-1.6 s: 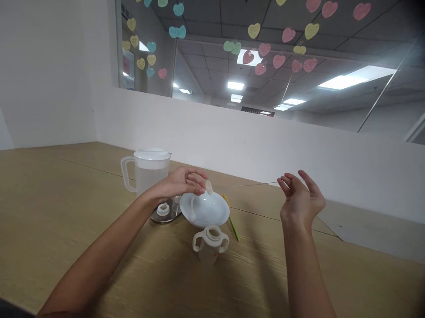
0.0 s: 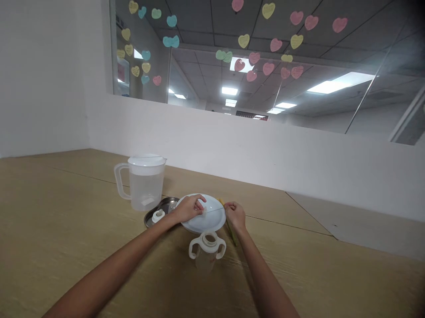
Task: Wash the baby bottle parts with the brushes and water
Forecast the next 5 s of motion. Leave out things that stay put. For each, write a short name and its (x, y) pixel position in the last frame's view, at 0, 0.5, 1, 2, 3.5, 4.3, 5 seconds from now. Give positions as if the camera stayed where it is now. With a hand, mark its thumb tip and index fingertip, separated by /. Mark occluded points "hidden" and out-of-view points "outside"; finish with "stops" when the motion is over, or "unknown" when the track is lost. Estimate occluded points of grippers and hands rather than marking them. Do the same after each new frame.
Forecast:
clear bottle straw with valve disc: (204, 209) (202, 213) (208, 213) (215, 203) (212, 252) (210, 252) (212, 248)
thin wire straw brush: (214, 210) (214, 209) (216, 210) (205, 214) (205, 214) (205, 214) hidden
bottle nipple with white collar: (158, 216) (158, 216) (158, 216) (158, 216) (158, 216) (159, 217) (196, 202)
left hand: (201, 213)/(206, 204) (194, 218)/(202, 215) (205, 220)/(210, 214) (218, 201)/(219, 187) (179, 204)/(182, 197) (159, 219)/(161, 214) (194, 199)/(193, 199)
right hand: (226, 205)/(225, 205) (226, 204)/(225, 204) (226, 207)/(223, 206) (231, 192)/(228, 189) (206, 239)/(214, 231) (210, 243)/(212, 235) (194, 209)/(195, 197)

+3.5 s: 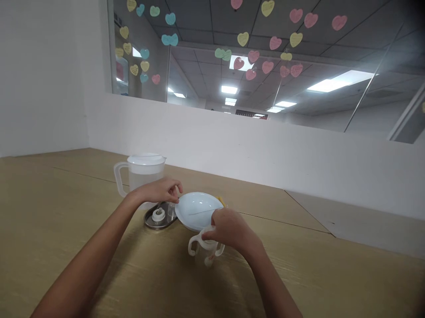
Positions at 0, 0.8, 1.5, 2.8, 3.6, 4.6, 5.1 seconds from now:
bottle nipple with white collar: (159, 214) (158, 215) (194, 200) (215, 192) (215, 189) (213, 191) (214, 211)
left hand: (179, 202)/(181, 196) (159, 217)/(160, 213) (193, 197)/(191, 197) (222, 205)/(225, 183) (224, 201)/(224, 183) (221, 200)/(225, 188) (201, 235)/(215, 196)
right hand: (204, 236)/(213, 229) (208, 240)/(211, 232) (193, 207)/(194, 195) (218, 188)/(221, 191) (225, 187)/(221, 190) (218, 187)/(219, 189) (216, 205)/(215, 198)

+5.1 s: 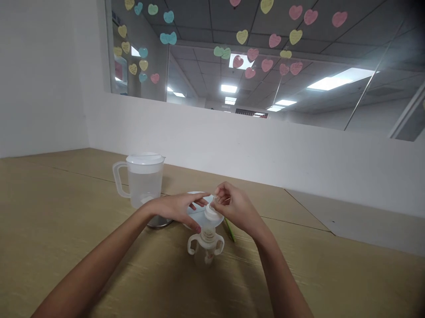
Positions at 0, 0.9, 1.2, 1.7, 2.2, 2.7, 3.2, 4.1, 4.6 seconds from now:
bottle nipple with white collar: (212, 209) (209, 231) (208, 235) (208, 236) (208, 237) (208, 240) (208, 241) (206, 234) (205, 234)
left hand: (200, 234)/(214, 195) (198, 251)/(210, 229) (197, 250)/(205, 236) (195, 248)/(208, 236) (195, 248)/(207, 233) (195, 251)/(205, 237) (196, 250)/(204, 239) (198, 252)/(212, 239) (198, 253)/(206, 242)
right hand: (215, 204)/(214, 197) (215, 226)/(213, 225) (210, 216)/(208, 221) (210, 222)/(213, 226) (203, 220)/(213, 223) (201, 236)/(205, 230) (200, 232)/(204, 231) (211, 242)/(205, 230) (206, 246)/(205, 234)

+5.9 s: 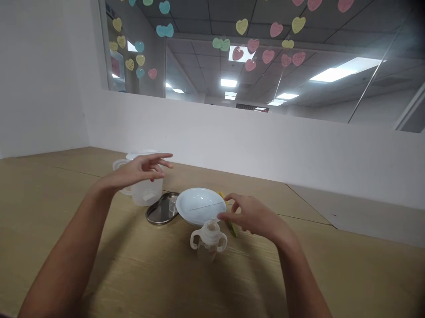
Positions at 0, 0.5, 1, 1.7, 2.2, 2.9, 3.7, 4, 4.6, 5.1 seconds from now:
clear bottle cap: (173, 203) (173, 203) (185, 207) (211, 214) (212, 220) stops
left hand: (166, 174)/(173, 157) (170, 183)/(170, 175) unknown
right hand: (220, 216)/(224, 204) (234, 203)/(242, 200) (233, 202)/(240, 200) (217, 223)/(213, 208) (217, 231)/(213, 217) (219, 231)/(215, 221) stops

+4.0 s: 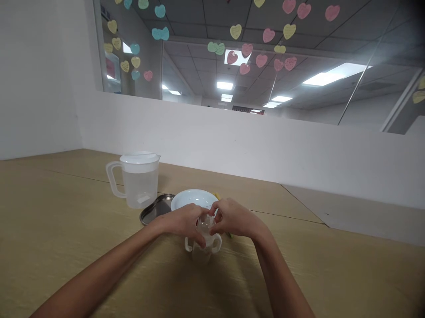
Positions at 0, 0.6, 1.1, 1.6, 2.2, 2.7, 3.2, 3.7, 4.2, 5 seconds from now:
clear bottle cap: (205, 224) (206, 224) (205, 224) (204, 225) (207, 221) (206, 223) (206, 223) (206, 223) (225, 201) (209, 211)
left hand: (206, 249)/(211, 228) (206, 250)/(209, 231) (205, 249)/(208, 234) (204, 248)/(214, 223) (205, 242)/(218, 215) (194, 253)/(215, 219) (197, 252)/(206, 235) (197, 254)/(203, 239) (197, 255)/(209, 235) (197, 256)/(208, 238)
right hand: (213, 233)/(213, 222) (213, 234)/(212, 223) (216, 233)/(213, 223) (213, 234)/(211, 221) (209, 235)/(207, 223) (203, 234)/(204, 219) (202, 234)/(207, 221) (204, 233)/(206, 220) (222, 216)/(221, 196) (213, 212)/(211, 207)

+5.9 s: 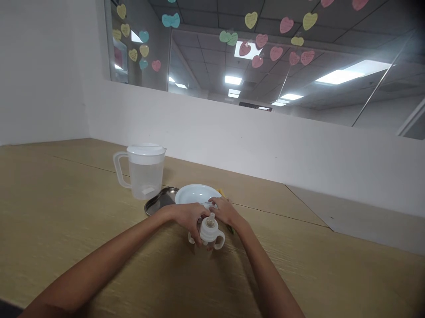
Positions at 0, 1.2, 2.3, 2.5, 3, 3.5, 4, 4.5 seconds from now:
clear bottle straw with valve disc: hidden hidden hidden (211, 215) (213, 198) (208, 191) (199, 207) (204, 207)
bottle nipple with white collar: (209, 228) (209, 231) (216, 217) (223, 206) (223, 186) (239, 176) (232, 180) (219, 185)
left hand: (201, 250)/(211, 233) (200, 249)/(211, 235) (198, 246)/(216, 226) (208, 240)/(222, 213) (219, 193)/(218, 202) (208, 195)/(208, 197) (207, 209)/(205, 210) (209, 182)/(214, 177)
right hand: (212, 207)/(209, 202) (217, 235)/(201, 227) (225, 206)/(214, 209) (232, 197)/(223, 195) (238, 182)/(233, 178) (253, 171)/(253, 166) (243, 175)/(243, 171) (227, 178)/(226, 176)

